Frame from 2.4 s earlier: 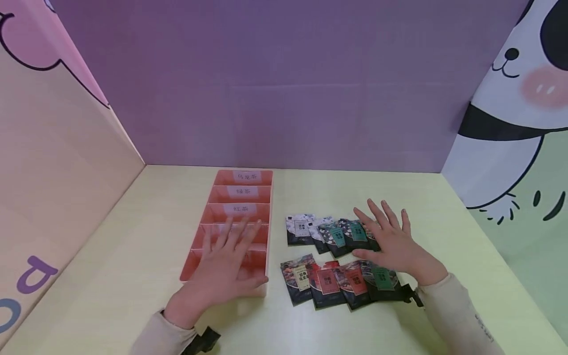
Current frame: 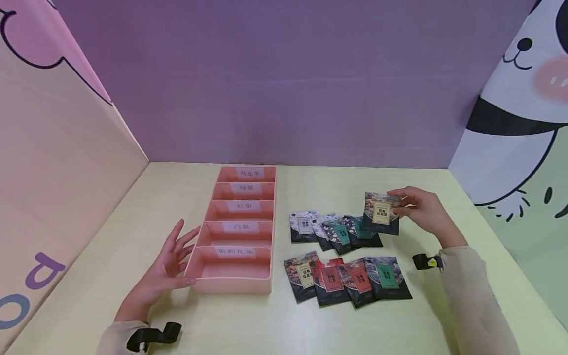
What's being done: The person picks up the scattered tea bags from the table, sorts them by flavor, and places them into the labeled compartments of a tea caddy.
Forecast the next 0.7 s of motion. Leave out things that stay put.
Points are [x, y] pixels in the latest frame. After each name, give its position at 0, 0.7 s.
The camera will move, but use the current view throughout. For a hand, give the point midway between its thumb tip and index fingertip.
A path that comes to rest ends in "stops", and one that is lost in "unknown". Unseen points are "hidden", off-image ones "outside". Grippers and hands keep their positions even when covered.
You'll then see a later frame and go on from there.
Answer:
yellow-label tea bag: [382, 213] [312, 166]
right hand: [379, 201] [314, 157]

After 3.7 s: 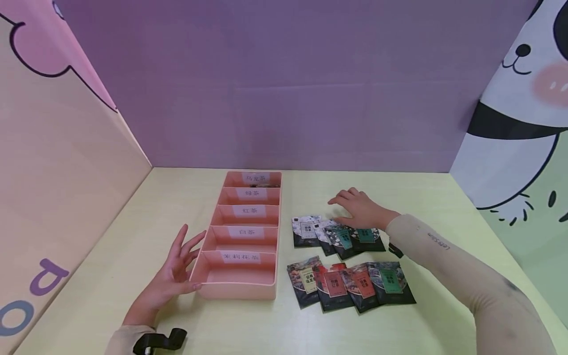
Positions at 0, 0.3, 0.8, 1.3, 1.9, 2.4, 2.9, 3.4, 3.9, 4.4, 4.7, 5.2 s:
teal-label tea bag: [366, 238] [366, 238] [366, 235] [372, 231] [357, 219] [339, 213] [301, 219] [260, 246] [248, 275] [248, 281] stops
right hand: [323, 211] [343, 219] [351, 232] [360, 221] [350, 208] [334, 202] [298, 207] [261, 235] [250, 271] [255, 283] [262, 277] [319, 226]

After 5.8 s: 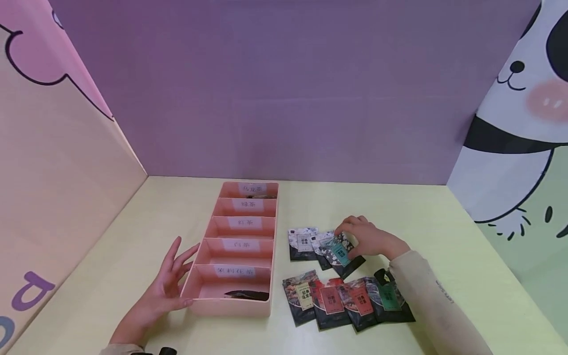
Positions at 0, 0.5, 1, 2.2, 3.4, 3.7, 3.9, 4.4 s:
teal-label tea bag: [342, 253] [348, 255] [346, 227] [249, 250] [216, 291] [222, 290] stops
right hand: [331, 244] [342, 235] [347, 213] [263, 243] [223, 294] [247, 261] [274, 236] [311, 231]

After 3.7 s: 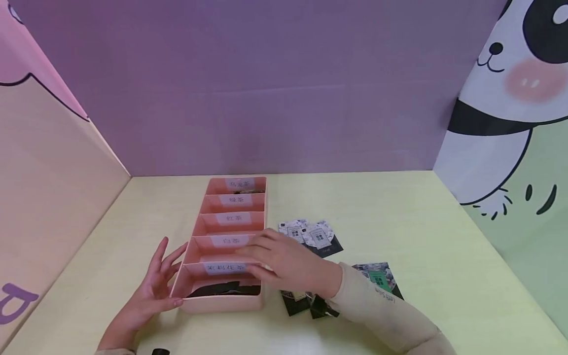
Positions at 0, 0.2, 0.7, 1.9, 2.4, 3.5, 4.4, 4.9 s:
white-label tea bag: [321, 238] [321, 238] [321, 238] [322, 238] [322, 230] [272, 220] [241, 251] [240, 258]
right hand: [236, 259] [263, 232] [302, 223] [314, 225] [317, 214] [282, 211] [249, 247] [247, 258]

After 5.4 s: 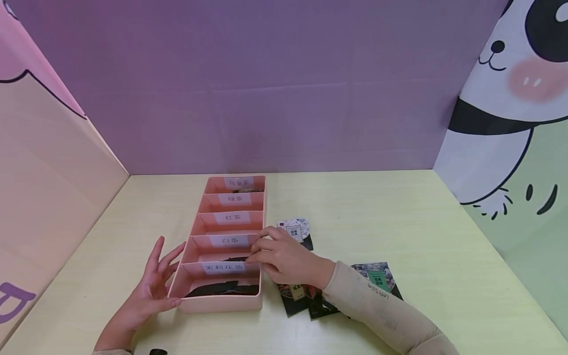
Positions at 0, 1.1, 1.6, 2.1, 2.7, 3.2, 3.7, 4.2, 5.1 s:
white-label tea bag: [296, 233] [293, 235] [302, 230] [304, 213] [262, 213] [228, 248] [219, 259] [220, 255] [224, 256]
right hand: [247, 260] [287, 229] [297, 221] [301, 202] [262, 205] [228, 241] [224, 262] [226, 260] [276, 253]

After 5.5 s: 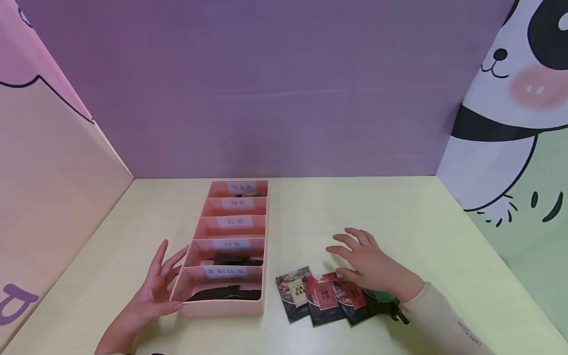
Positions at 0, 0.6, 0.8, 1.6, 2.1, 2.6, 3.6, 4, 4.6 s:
green-label tea bag: [380, 298] [380, 298] [382, 290] [380, 290] [359, 250] [327, 228] [250, 196] [247, 213] hidden
right hand: [323, 256] [367, 271] [374, 278] [373, 266] [358, 230] [328, 211] [257, 189] [252, 210] [258, 218]

